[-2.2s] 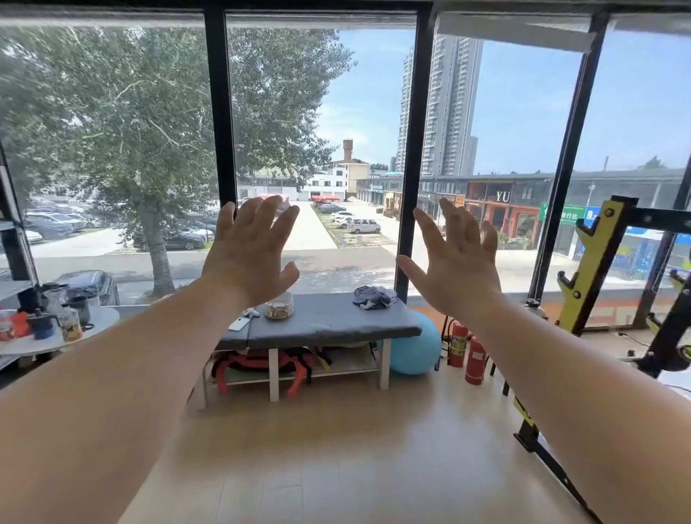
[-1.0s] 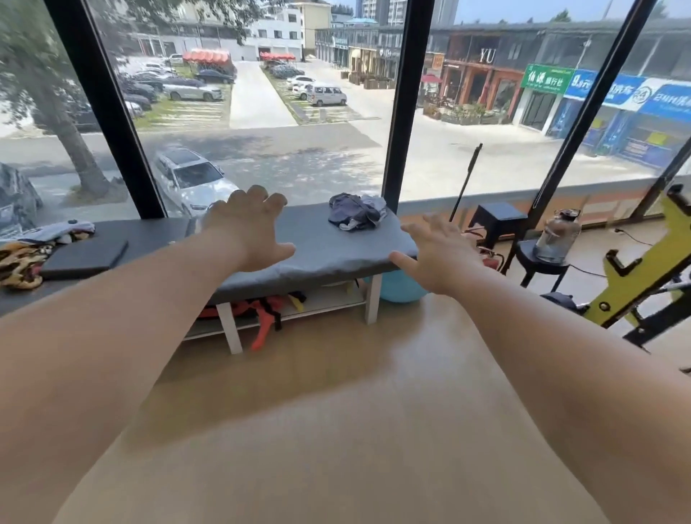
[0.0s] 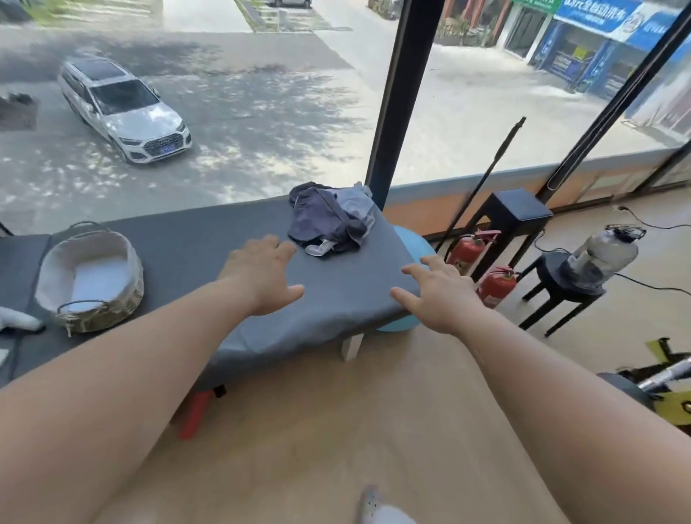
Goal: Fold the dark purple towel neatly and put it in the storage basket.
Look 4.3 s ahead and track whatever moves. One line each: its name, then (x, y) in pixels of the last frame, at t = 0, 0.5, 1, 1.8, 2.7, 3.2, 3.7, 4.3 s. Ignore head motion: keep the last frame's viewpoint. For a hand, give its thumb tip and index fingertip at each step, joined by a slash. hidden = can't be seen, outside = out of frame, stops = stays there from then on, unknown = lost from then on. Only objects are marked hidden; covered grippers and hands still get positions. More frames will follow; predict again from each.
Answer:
dark purple towel: (324, 221) (324, 221) (324, 221) (323, 220) (360, 203) (363, 233) (395, 275) (361, 302)
left hand: (304, 285)/(292, 247) (335, 225)/(320, 207) (331, 209)/(323, 202) (324, 214)/(328, 213) (350, 183)/(343, 179) (351, 200)/(345, 203) (359, 264)/(349, 267) (333, 275)/(329, 279)
right hand: (392, 287)/(404, 266) (385, 222)/(390, 219) (367, 219)/(371, 218) (348, 241)/(351, 244) (385, 184)/(378, 173) (417, 227)/(412, 231) (432, 240)/(433, 247) (397, 260)/(402, 267)

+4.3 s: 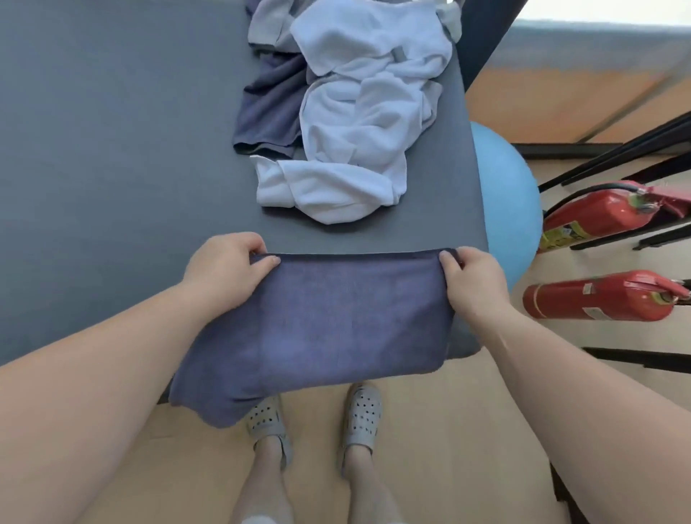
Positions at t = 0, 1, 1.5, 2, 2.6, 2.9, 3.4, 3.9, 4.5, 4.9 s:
dark purple towel: (329, 324) (338, 303) (335, 297) (325, 295) (326, 268) (345, 262) (350, 248) (363, 249) (346, 250) (325, 252)
crumpled white towel: (360, 108) (351, 129) (336, 106) stops
left hand: (276, 255)/(260, 265) (358, 219)/(356, 175) (309, 230)/(309, 197) (254, 212)/(248, 209) (245, 189)/(233, 174) (203, 281)/(198, 276) (227, 284)/(221, 285) (246, 278)/(240, 271) (202, 257)/(197, 277) (116, 200)/(117, 214)
right hand: (448, 251)/(451, 276) (359, 273)/(391, 227) (359, 272)/(389, 228) (428, 219)/(420, 206) (379, 208)/(400, 171) (269, 265)/(292, 218) (265, 267)/(291, 219) (281, 268)/(291, 217) (281, 247)/(290, 218) (259, 294)/(291, 218)

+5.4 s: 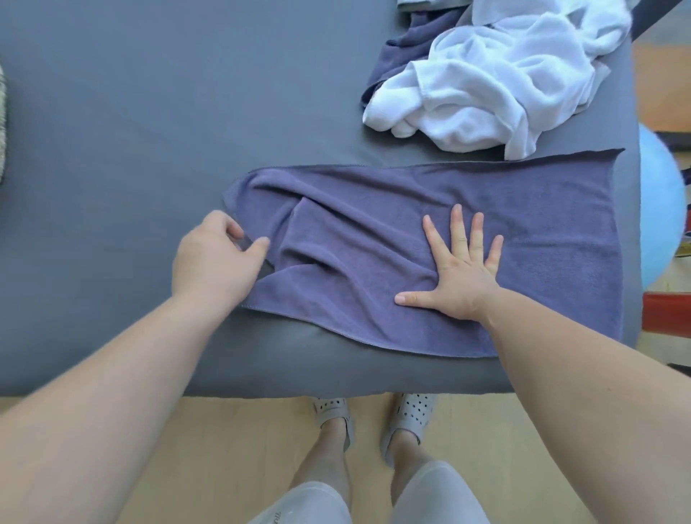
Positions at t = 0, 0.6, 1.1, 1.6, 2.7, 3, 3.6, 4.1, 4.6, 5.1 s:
dark purple towel: (437, 257) (443, 261) (424, 267) (384, 261) (369, 252) (382, 258) (448, 261) (470, 258) (476, 260) (452, 260)
left hand: (264, 237)/(238, 236) (294, 347)/(273, 365) (264, 357)/(259, 374) (233, 356)/(205, 367) (201, 343)/(174, 359) (238, 351)/(212, 364) (411, 364)/(398, 367) (505, 360)/(491, 359) (360, 312)/(340, 323) (331, 331)/(314, 346)
right hand: (392, 299)/(426, 217) (391, 301)/(428, 215) (219, 282)/(225, 245) (184, 206)/(219, 155) (170, 204)/(204, 159) (235, 168)/(264, 148) (424, 188)/(430, 153) (506, 191)/(511, 158) (362, 224)/(367, 190) (313, 230)/(340, 197)

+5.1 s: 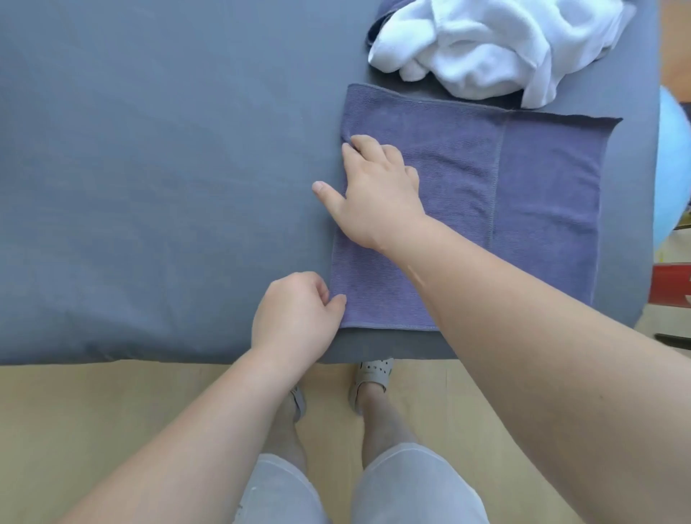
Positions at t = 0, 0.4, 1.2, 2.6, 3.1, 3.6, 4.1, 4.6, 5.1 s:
dark purple towel: (466, 216) (326, 228) (314, 227) (340, 226) (349, 222) (350, 224) (350, 225) (348, 231) (347, 215)
left hand: (337, 292)/(320, 308) (195, 318)/(177, 333) (348, 326)/(333, 324) (441, 305)/(442, 310) (461, 327)/(467, 326) (378, 253)/(371, 229) (338, 199)/(294, 123) (284, 113)/(279, 101) (257, 87)/(265, 83)
right hand: (317, 182)/(346, 149) (163, 211)/(193, 153) (331, 186)/(348, 148) (440, 167)/(440, 139) (464, 148)/(463, 118) (387, 201)/(397, 152) (356, 187)/(378, 121) (423, 123)/(407, 101) (436, 96)/(429, 94)

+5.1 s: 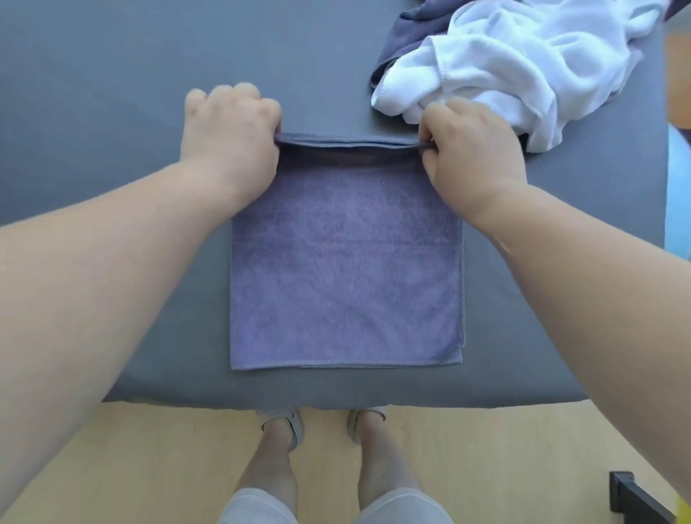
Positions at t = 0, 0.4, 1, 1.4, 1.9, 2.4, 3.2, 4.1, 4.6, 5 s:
dark purple towel: (348, 254) (348, 284) (345, 301) (346, 307) (346, 306) (347, 306) (348, 306) (363, 315) (419, 309) (424, 311)
left hand: (257, 130)/(266, 126) (245, 262)/(257, 256) (237, 343)/(249, 347) (244, 356)/(250, 360) (312, 307)/(291, 253) (317, 316)/(286, 245) (270, 300)/(233, 267) (293, 295)/(286, 254) (459, 297)/(460, 257) (430, 304)/(426, 265)
right hand: (439, 142)/(432, 139) (446, 273)/(436, 271) (450, 344)/(438, 348) (451, 361)/(441, 360) (328, 304)/(341, 254) (371, 305)/(402, 246) (305, 305)/(351, 248) (338, 284)/(358, 241) (495, 288)/(473, 282) (460, 304)/(484, 300)

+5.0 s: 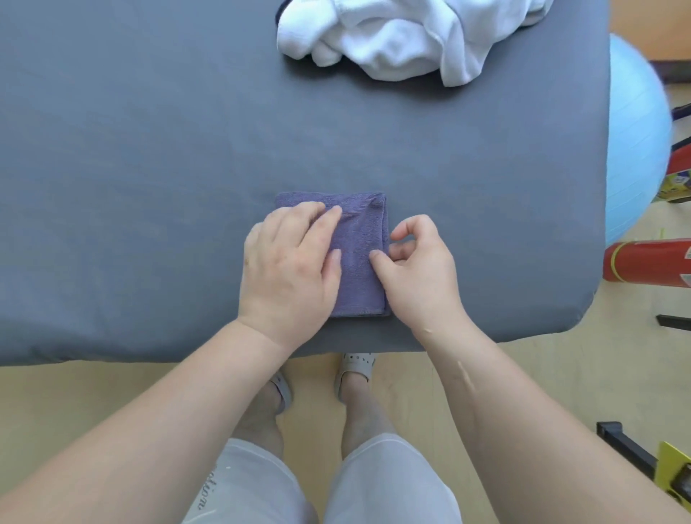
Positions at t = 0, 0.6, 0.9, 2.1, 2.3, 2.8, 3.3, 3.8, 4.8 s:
dark purple towel: (333, 255) (332, 257) (334, 260) (310, 237) (308, 222) (305, 250) (311, 254) (313, 252) (267, 260)
left hand: (334, 246)/(330, 208) (375, 300)/(324, 210) (355, 292)/(308, 212) (287, 207)/(280, 192) (262, 194)/(269, 179) (294, 315)/(279, 247) (314, 257)/(303, 200) (317, 257)/(303, 205) (244, 270)/(216, 234)
right hand: (374, 248)/(393, 240) (354, 270)/(358, 213) (354, 269)/(360, 213) (357, 226)/(361, 204) (360, 195)/(360, 188) (334, 307)/(348, 235) (322, 322)/(345, 251) (309, 263)/(332, 209) (343, 257)/(292, 206)

